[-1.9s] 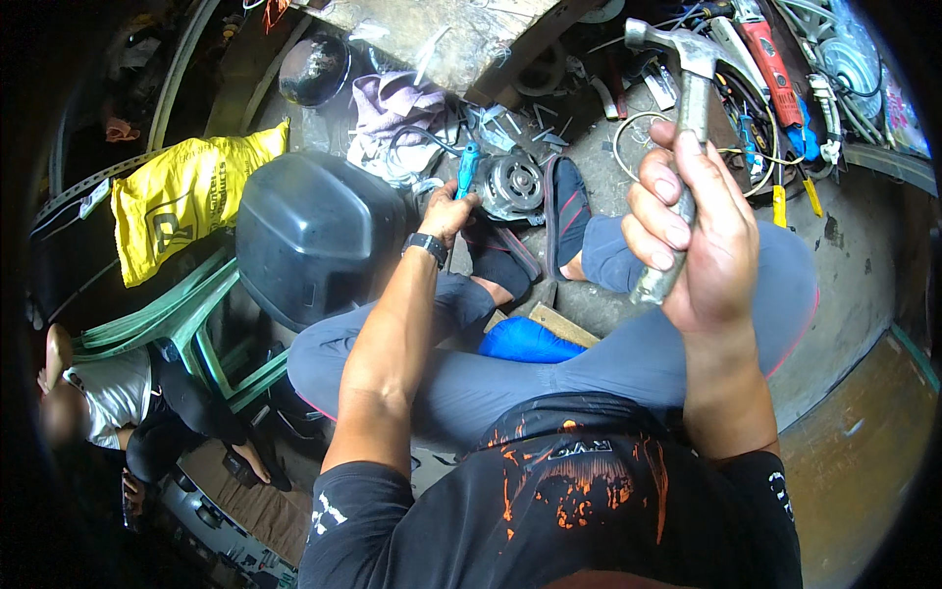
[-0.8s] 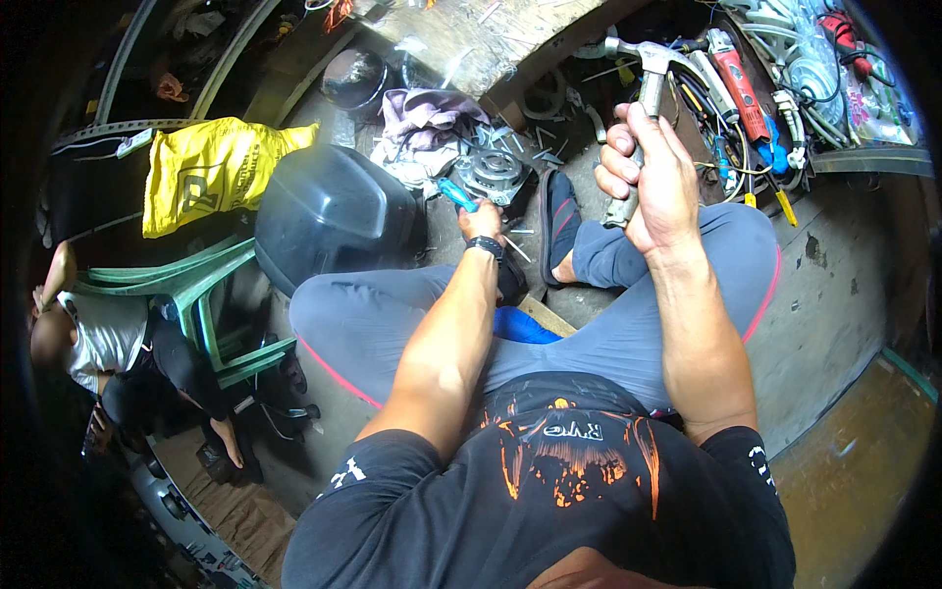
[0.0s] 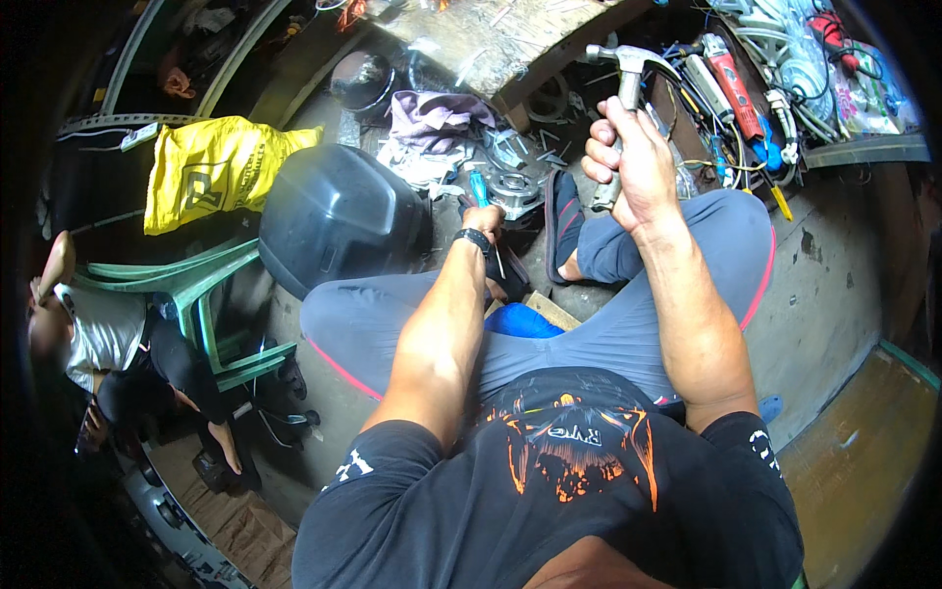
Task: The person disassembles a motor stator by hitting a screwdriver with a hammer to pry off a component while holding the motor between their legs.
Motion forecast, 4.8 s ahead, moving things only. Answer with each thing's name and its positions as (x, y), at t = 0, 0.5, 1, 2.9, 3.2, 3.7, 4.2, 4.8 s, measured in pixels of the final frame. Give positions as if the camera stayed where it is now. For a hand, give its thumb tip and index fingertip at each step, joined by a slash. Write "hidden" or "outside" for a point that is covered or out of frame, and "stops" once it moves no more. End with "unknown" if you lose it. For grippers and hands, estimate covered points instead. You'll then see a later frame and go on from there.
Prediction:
steel claw hammer: (626, 106) (622, 110) (613, 107) (537, 138) (510, 135) (482, 135) (512, 39) (459, 140)
blue-handled screwdriver: (483, 200) (474, 181) (500, 170) (467, 151) (480, 150) (479, 147) (477, 155) (473, 160)
left hand: (499, 210)/(498, 214) (499, 191)/(475, 199) (503, 192)/(492, 177) (485, 156)/(476, 150) (482, 163)/(489, 147) (479, 164)/(489, 147) (489, 166)/(489, 154) (490, 168)/(483, 160)
right hand: (615, 102)/(613, 115) (617, 113)/(616, 124) (597, 110)/(600, 127) (540, 172)/(551, 164) (516, 163)/(531, 152) (492, 156)/(507, 150) (453, 128)/(463, 112) (468, 162)/(487, 154)

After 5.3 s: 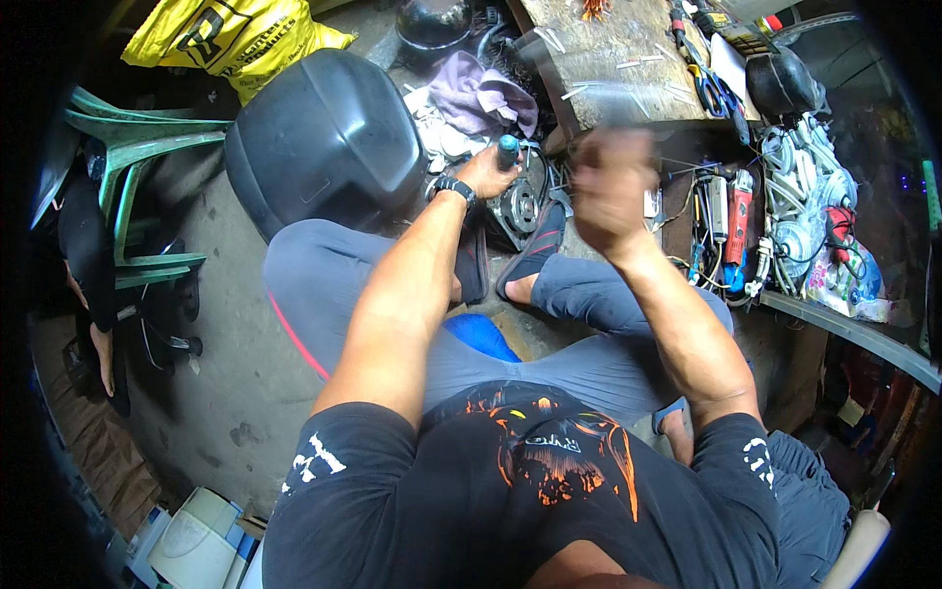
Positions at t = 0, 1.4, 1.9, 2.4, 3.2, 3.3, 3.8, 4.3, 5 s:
steel claw hammer: (611, 118) (598, 101) (572, 139) (583, 123) (585, 136) (612, 101) (583, 177) (604, 167) (588, 167)
blue-handled screwdriver: (506, 155) (486, 141) (521, 149) (524, 143) (527, 151) (521, 150) (522, 146) (517, 218) (546, 243)
left hand: (515, 170)/(512, 161) (515, 161)/(510, 150) (529, 161)/(526, 148) (532, 162)/(530, 153) (531, 162)/(531, 148) (523, 163)/(522, 150) (512, 165)/(504, 156) (511, 230)/(510, 203) (535, 233)/(532, 230)
right hand: (557, 156)/(569, 152) (601, 138)/(605, 142) (576, 166)/(583, 165) (583, 149)/(593, 151) (592, 145)/(600, 148) (608, 127)/(614, 139) (571, 201)/(579, 212) (582, 193)/(588, 198) (569, 194)/(575, 206)

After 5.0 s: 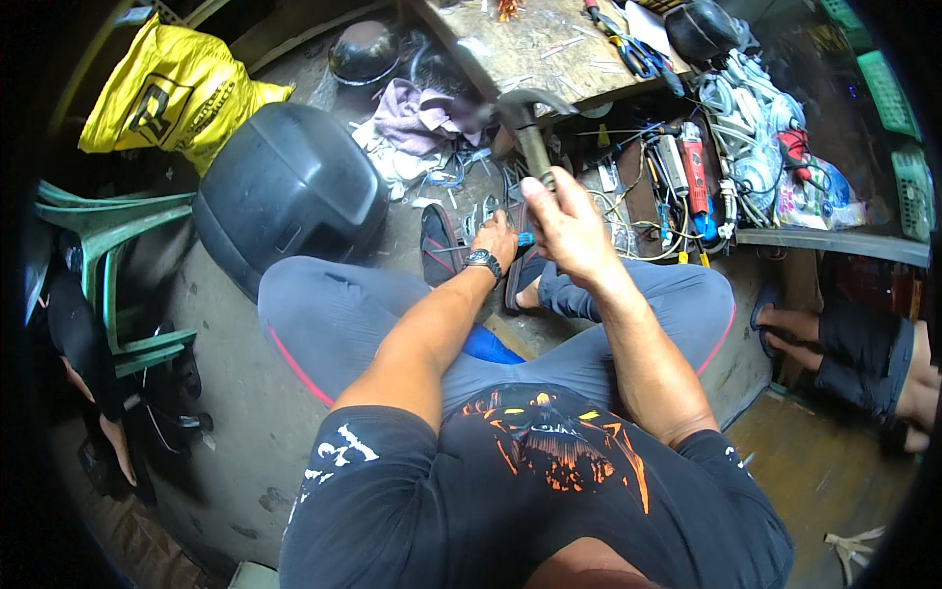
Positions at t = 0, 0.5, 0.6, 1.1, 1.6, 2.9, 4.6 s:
steel claw hammer: (536, 153) (585, 157) (594, 156) (598, 198) (561, 194) (593, 186) (665, 123)
blue-handled screwdriver: (518, 240) (477, 146) (485, 139) (500, 170) (500, 172) (490, 172) (482, 168)
left hand: (506, 233)/(502, 231) (490, 167)/(484, 158) (499, 162)/(496, 152) (502, 188)/(505, 178) (502, 187)/(506, 179) (492, 187)/(498, 178) (481, 183)/(490, 170)
right hand: (525, 182)/(533, 193) (575, 182)/(571, 196) (587, 180)/(578, 189) (592, 213)/(596, 210) (559, 211)/(566, 210) (587, 202)/(592, 198) (608, 148)/(603, 152)

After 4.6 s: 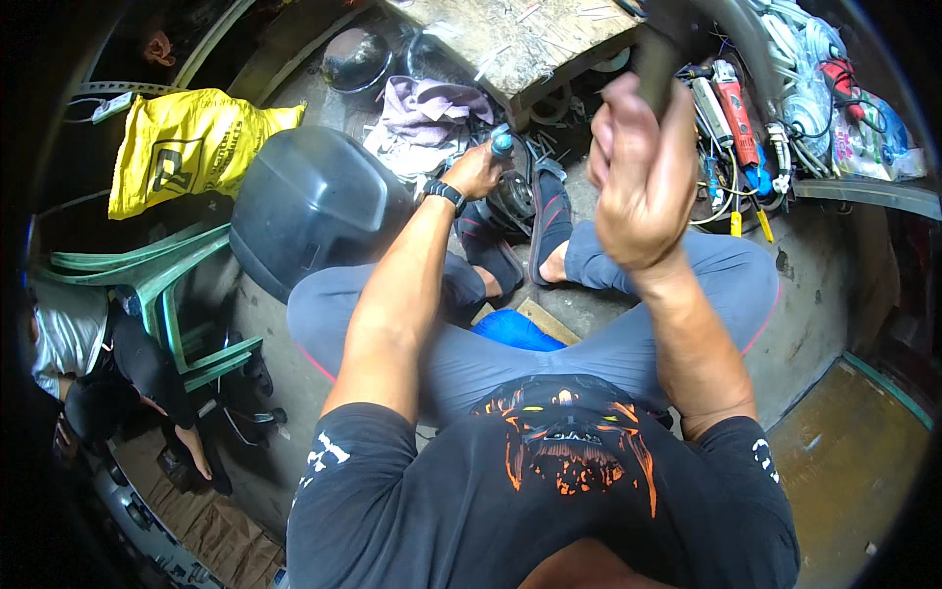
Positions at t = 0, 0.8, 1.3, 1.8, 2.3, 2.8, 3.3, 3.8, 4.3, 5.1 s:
steel claw hammer: (655, 71) (519, 143) (547, 92) (528, 128) (586, 100) (548, 138) (555, 82) (574, 91) (605, 95) (600, 134)
blue-handled screwdriver: (500, 149) (497, 150) (479, 152) (481, 156) (482, 139) (498, 149) (502, 138) (515, 133) (509, 132) (539, 138)
left hand: (501, 164)/(510, 149) (501, 163)/(503, 141) (498, 166)/(496, 153) (501, 168)/(497, 145) (497, 150)/(494, 138) (497, 164)/(509, 146) (502, 156)/(510, 139) (518, 150)/(519, 136) (510, 151)/(515, 137) (537, 159)/(533, 145)
right hand: (582, 117)/(589, 121) (525, 156)/(541, 155) (538, 120)/(558, 116) (506, 147)/(518, 135) (571, 128)/(582, 130) (545, 159)/(561, 152) (542, 113)/(559, 108) (573, 115)/(578, 126) (586, 128)/(593, 137) (588, 154)/(598, 158)

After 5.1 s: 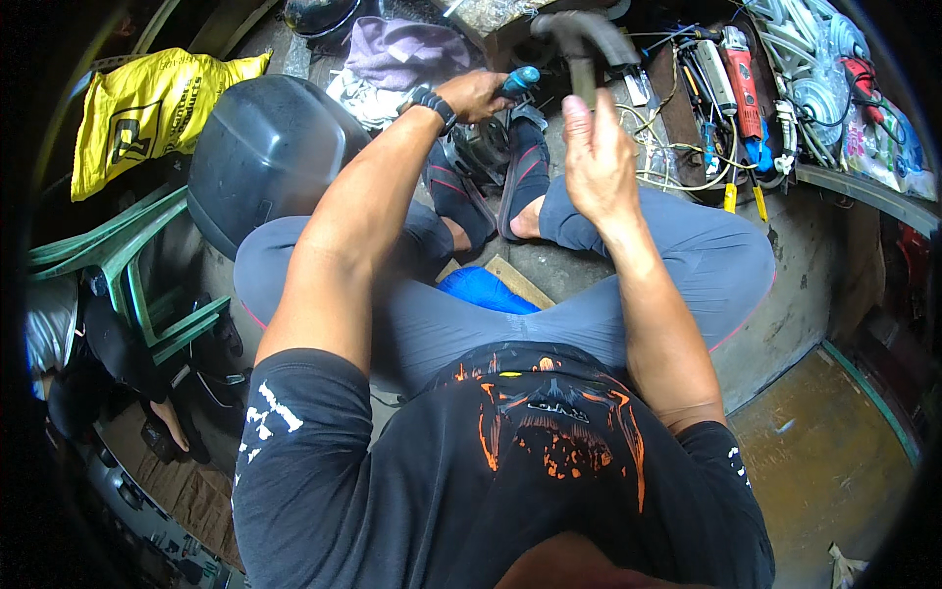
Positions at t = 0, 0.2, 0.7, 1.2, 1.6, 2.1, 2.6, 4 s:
steel claw hammer: (583, 81) (571, 92) (608, 89) (585, 65) (500, 94) (479, 9) (445, 90) (519, 65)
blue-handled screwdriver: (515, 84) (518, 85) (500, 83) (470, 88) (463, 93) (462, 102) (456, 99) (461, 92)
left hand: (511, 106)/(508, 91) (514, 106)/(514, 92) (493, 103)/(496, 91) (470, 107)/(486, 99) (462, 112)/(481, 102) (466, 115)/(479, 105) (477, 107)/(477, 98) (472, 101)/(473, 92)
right hand: (567, 103)/(580, 108) (565, 111)/(575, 119) (588, 118)/(588, 130) (562, 92)/(572, 95) (505, 110)/(523, 111) (465, 66)/(493, 66) (460, 89)/(478, 87) (510, 91)/(535, 99)

